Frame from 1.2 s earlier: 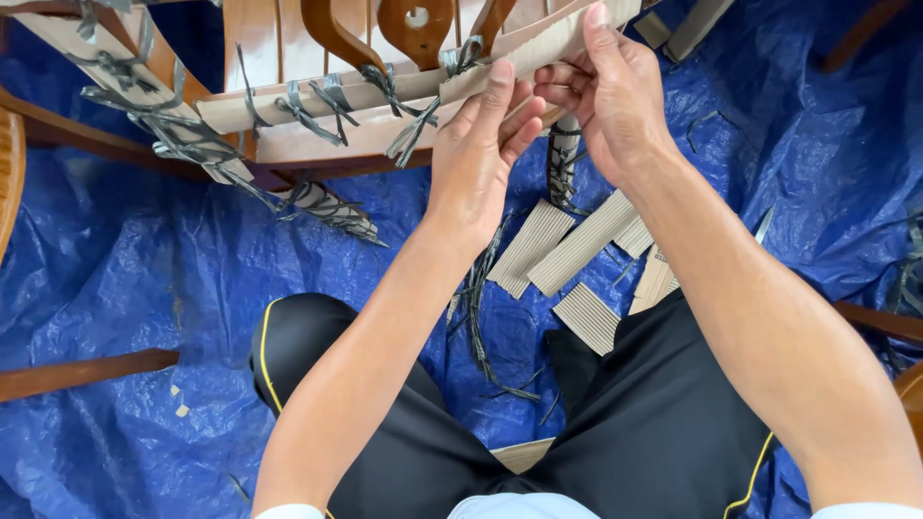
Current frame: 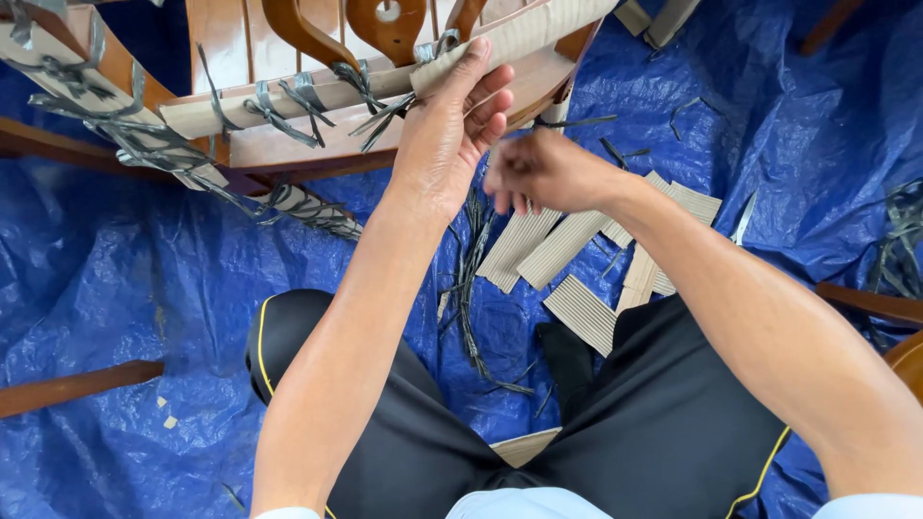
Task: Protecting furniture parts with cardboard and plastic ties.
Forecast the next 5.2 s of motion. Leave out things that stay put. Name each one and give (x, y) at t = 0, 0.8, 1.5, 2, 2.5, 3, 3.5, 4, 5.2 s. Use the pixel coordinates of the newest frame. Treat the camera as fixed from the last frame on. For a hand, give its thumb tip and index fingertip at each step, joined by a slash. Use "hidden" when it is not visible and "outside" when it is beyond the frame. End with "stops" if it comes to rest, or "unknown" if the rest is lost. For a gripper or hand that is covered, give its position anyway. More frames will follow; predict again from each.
long folded cardboard strip: (522, 32) (493, 76) (524, 55) (527, 43) (520, 39) (508, 30) (524, 22) stops
gray plastic tie strand: hidden hidden hidden hidden hidden (542, 192) (518, 75) (515, 81) (499, 43)
left hand: (478, 48)/(492, 61) (471, 73)/(481, 84) (482, 73)/(505, 90) (485, 62)/(507, 76) (480, 52)/(492, 73) (475, 42)/(481, 75) (482, 41)/(489, 64) (507, 97)/(469, 76) (500, 42)/(492, 22)
right hand: (494, 176)/(494, 189) (541, 256)/(551, 253) (454, 284)/(454, 261) (454, 282)/(461, 266) (512, 172)/(500, 180) (496, 73)/(488, 86) (506, 21)/(511, 73) (501, 24)/(496, 55) (493, 46)/(479, 74)

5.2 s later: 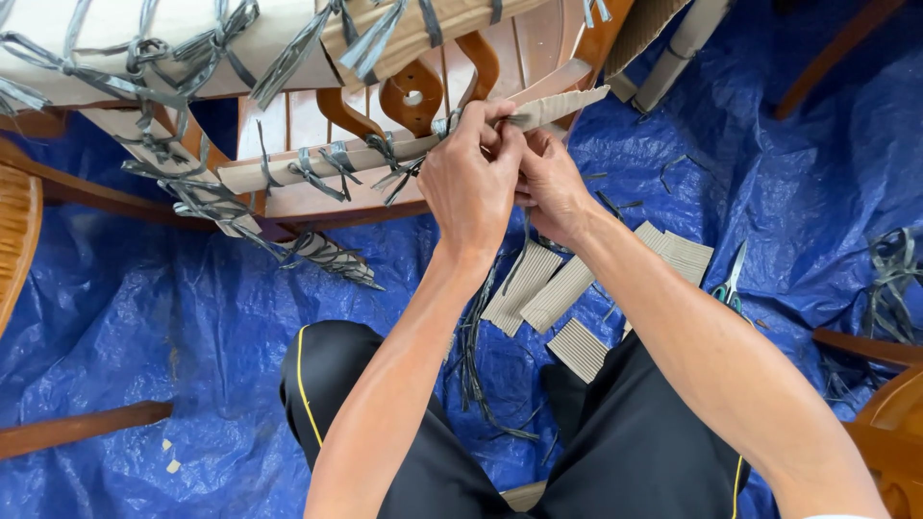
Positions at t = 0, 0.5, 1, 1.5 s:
left hand: (514, 125)/(507, 109) (506, 137)/(495, 130) (503, 153)/(503, 143) (507, 157)/(506, 145)
right hand: (507, 126)/(494, 146) (513, 116)/(507, 153) (523, 116)/(520, 142) (484, 28)/(483, 60)

